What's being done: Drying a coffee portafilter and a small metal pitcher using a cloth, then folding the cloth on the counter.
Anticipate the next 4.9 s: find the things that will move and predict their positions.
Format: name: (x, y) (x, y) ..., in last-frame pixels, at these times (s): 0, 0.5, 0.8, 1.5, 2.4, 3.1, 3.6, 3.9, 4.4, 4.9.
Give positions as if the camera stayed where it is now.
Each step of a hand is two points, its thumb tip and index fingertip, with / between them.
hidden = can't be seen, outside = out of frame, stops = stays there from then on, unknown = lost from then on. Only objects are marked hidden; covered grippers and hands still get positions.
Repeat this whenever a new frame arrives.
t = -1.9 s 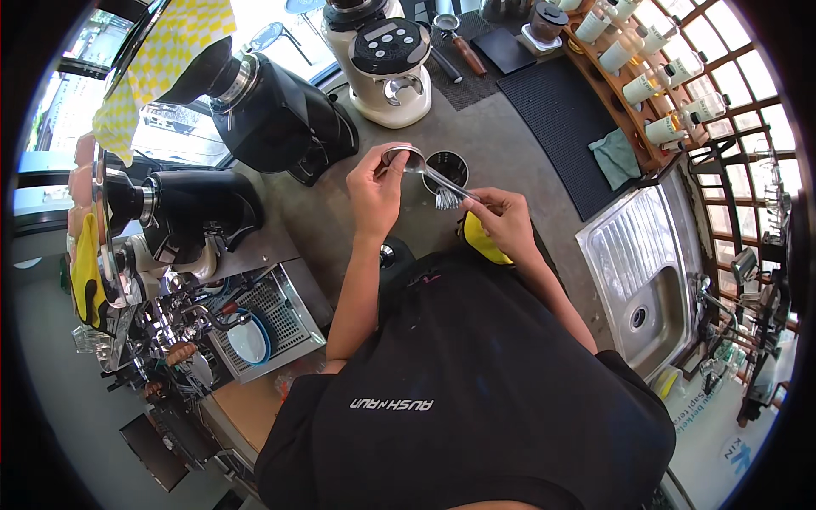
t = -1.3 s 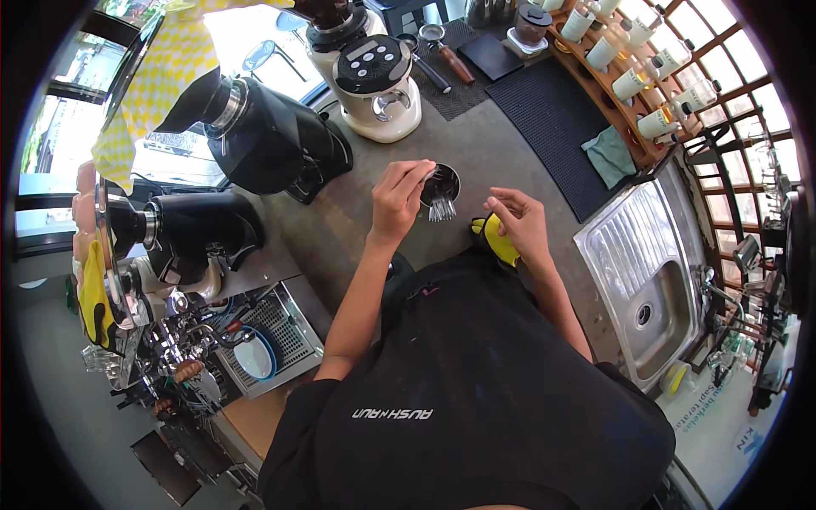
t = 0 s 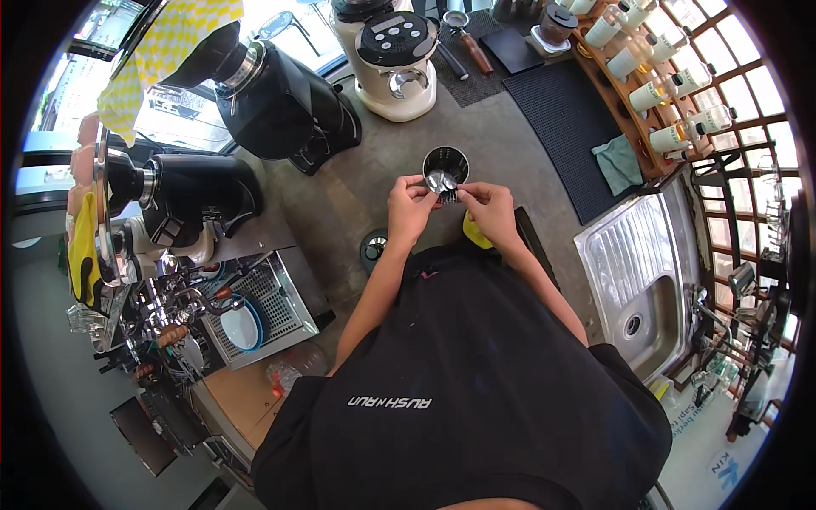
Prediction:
yellow and gray cloth: (476, 231) (469, 231) (470, 220) (476, 223) (490, 250) (387, 354) (311, 443) (280, 428) (221, 401) (200, 381)
left hand: (436, 190)/(423, 179) (435, 196)/(434, 192) (440, 194)/(438, 192) (432, 194)/(429, 193) (432, 223)/(430, 214) (393, 352)/(376, 344) (320, 439)/(303, 430) (288, 421)/(279, 419) (225, 410)/(220, 408) (188, 383)/(189, 382)
right hand: (461, 192)/(459, 189) (460, 201)/(458, 192) (458, 207)/(458, 195) (455, 220)/(458, 201) (462, 220)/(457, 210) (374, 361)/(359, 349) (321, 442)/(302, 437) (278, 420)/(269, 420) (211, 378)/(212, 376) (206, 364)/(208, 359)

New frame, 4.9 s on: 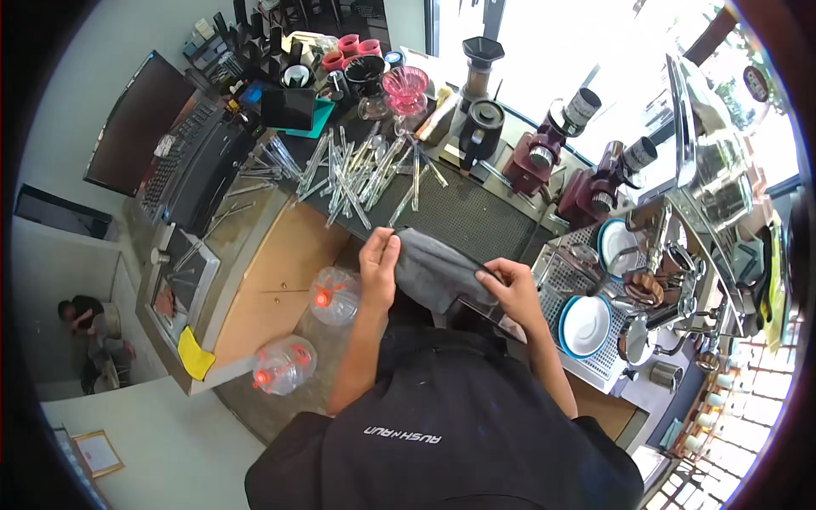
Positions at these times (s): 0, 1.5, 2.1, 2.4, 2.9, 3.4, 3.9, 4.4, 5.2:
yellow and gray cloth: (440, 272) (467, 248) (471, 235) (471, 238) (471, 238) (468, 243) (470, 245) (468, 245) (472, 239)
clear glass straw: (405, 200) hidden (467, 259) (458, 268) (454, 268) (454, 271) (454, 271) (454, 271) hidden
left hand: (399, 237)/(402, 238) (429, 269)/(429, 253) (428, 266)/(423, 261) (424, 264)/(419, 257) (422, 263)/(414, 261) (415, 264)/(408, 262) (412, 262)/(404, 262) (411, 260)/(407, 255) (429, 268)/(438, 258)
right hand: (480, 277)/(485, 274) (496, 182)/(501, 180) (453, 256)/(452, 245) (442, 261)/(441, 250) (452, 275)/(461, 261) (472, 306)/(462, 315) (475, 307)/(466, 313) (474, 310)/(465, 315) (461, 296)/(471, 286)

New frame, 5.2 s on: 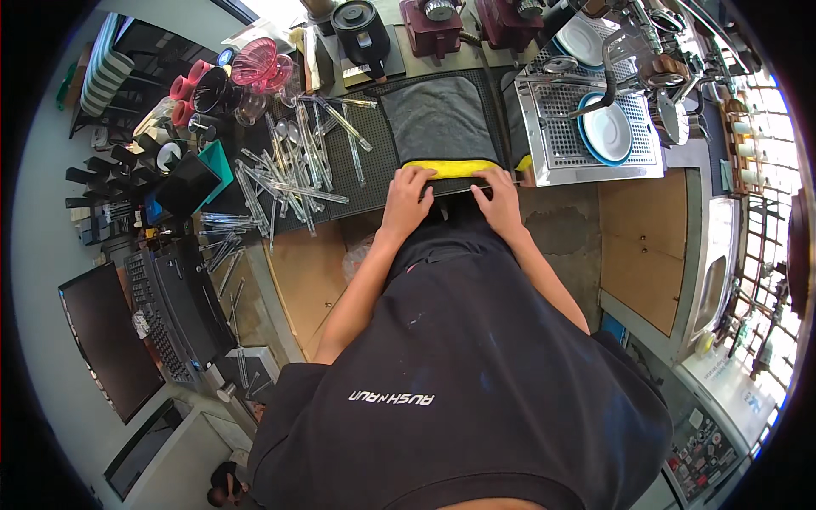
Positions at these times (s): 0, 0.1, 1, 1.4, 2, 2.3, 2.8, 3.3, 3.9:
yellow and gray cloth: (441, 131) (443, 132) (441, 132) (442, 136) (442, 136) (438, 130) (431, 116) (432, 123) (437, 140)
left hand: (429, 189)/(429, 173) (435, 190)/(436, 173) (432, 171)/(427, 166) (443, 181)/(450, 168) (453, 184)/(442, 151) (452, 170)/(439, 137) (442, 133)/(427, 100) unknown
right hand: (477, 187)/(478, 171) (473, 185)/(472, 169) (467, 174)/(467, 157) (446, 197)/(452, 164) (441, 179)/(446, 145) (440, 164)/(443, 132) (427, 130)/(431, 98) (427, 121)/(434, 92) (434, 156)/(438, 123)

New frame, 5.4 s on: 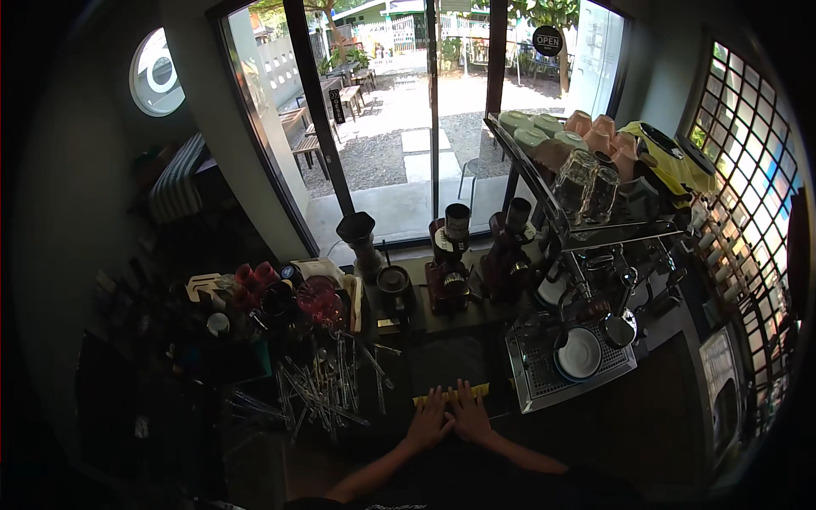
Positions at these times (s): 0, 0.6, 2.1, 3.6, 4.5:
right hand: (445, 413)/(451, 387) (444, 405)/(450, 379) (438, 367)/(447, 342) (449, 419)/(458, 390) (443, 395)/(452, 367)

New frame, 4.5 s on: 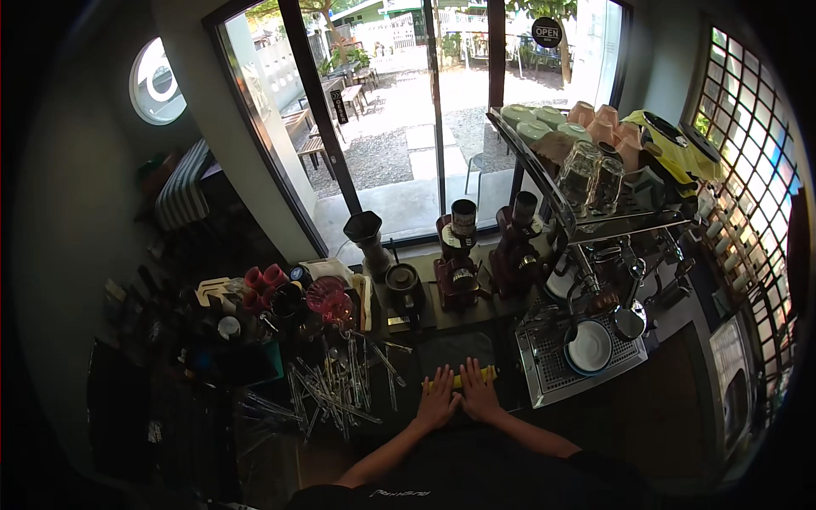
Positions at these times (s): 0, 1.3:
left hand: (460, 395)/(451, 370) (457, 375)/(443, 351)
right hand: (454, 391)/(463, 363) (449, 372)/(460, 344)

